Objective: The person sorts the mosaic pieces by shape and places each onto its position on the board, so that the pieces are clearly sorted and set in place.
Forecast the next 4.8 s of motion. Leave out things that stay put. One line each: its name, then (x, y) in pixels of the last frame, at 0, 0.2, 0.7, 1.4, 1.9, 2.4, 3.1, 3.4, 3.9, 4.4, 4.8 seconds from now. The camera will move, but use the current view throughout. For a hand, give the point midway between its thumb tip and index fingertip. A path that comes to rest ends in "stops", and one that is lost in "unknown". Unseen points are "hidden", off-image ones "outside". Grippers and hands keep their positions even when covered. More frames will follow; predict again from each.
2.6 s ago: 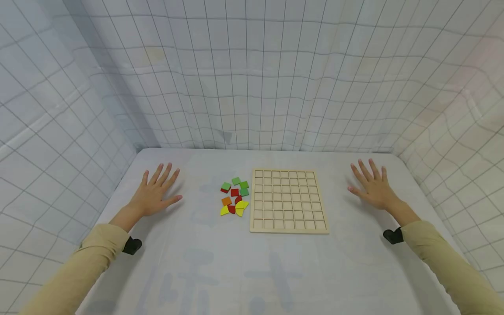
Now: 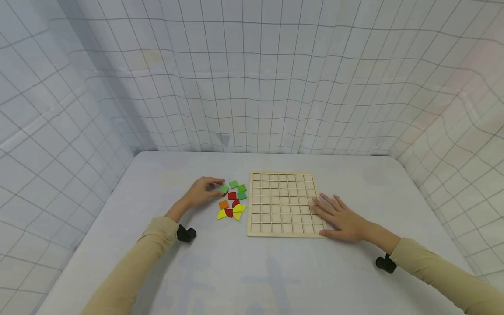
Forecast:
light green square tile: (224, 188) (224, 188) (224, 188) (223, 188) (223, 188) (224, 188) (225, 186) (228, 184) (237, 183) (251, 180) (263, 178)
left hand: (216, 187) (217, 187) (217, 187) (217, 188) (216, 188) (216, 188) (217, 187) (221, 186) (231, 183) (244, 181) (256, 179)

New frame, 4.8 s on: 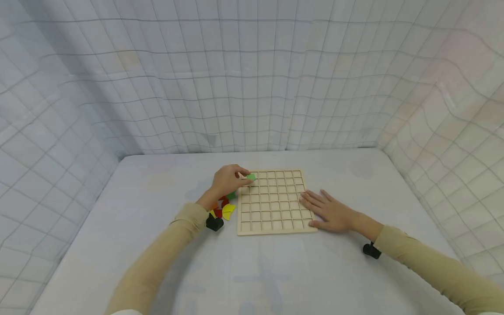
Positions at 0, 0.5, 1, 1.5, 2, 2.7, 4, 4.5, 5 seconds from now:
light green square tile: (251, 177) (265, 174) (275, 173) (283, 171) (292, 170) (296, 170) stops
left hand: (244, 178) (258, 175) (268, 173) (277, 172) (284, 171) (288, 170) (290, 172) (289, 172) (286, 170)

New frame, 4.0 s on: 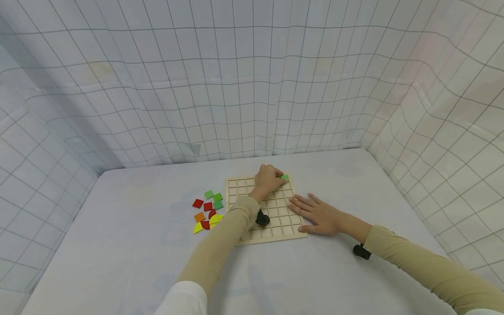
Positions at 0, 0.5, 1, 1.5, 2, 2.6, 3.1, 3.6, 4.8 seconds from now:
left hand: (277, 177) (277, 177) (273, 175) (268, 172) (264, 173) (251, 175) (239, 179) (222, 183) (198, 191)

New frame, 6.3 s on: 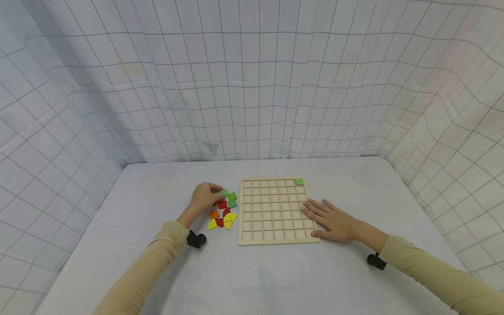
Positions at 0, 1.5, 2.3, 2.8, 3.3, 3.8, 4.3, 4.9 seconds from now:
light green square tile: (224, 192) (226, 187) (247, 183) (259, 181) (272, 179) (281, 178) (285, 178) (290, 179)
left hand: (216, 193) (218, 187) (239, 183) (251, 182) (263, 179) (274, 179) (277, 178) (282, 179)

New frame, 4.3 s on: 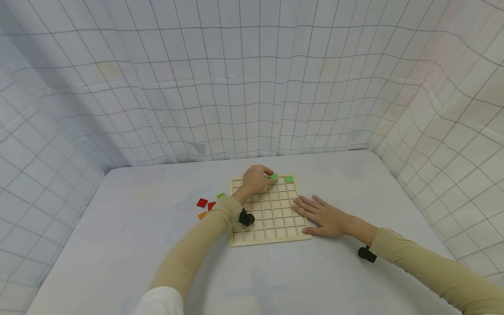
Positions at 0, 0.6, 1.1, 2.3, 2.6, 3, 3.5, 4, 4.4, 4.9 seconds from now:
left hand: (267, 176) (272, 177) (273, 178) (273, 179) (270, 177) (265, 175) (254, 178) (239, 179) (228, 183) (213, 188)

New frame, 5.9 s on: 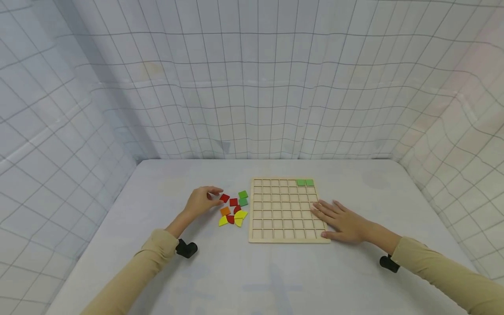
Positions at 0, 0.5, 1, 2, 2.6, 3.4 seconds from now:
red square tile: (224, 198) (224, 198) (224, 198) (224, 198) (230, 191) (253, 184)
left hand: (215, 196) (216, 194) (218, 197) (216, 199) (223, 193) (246, 186)

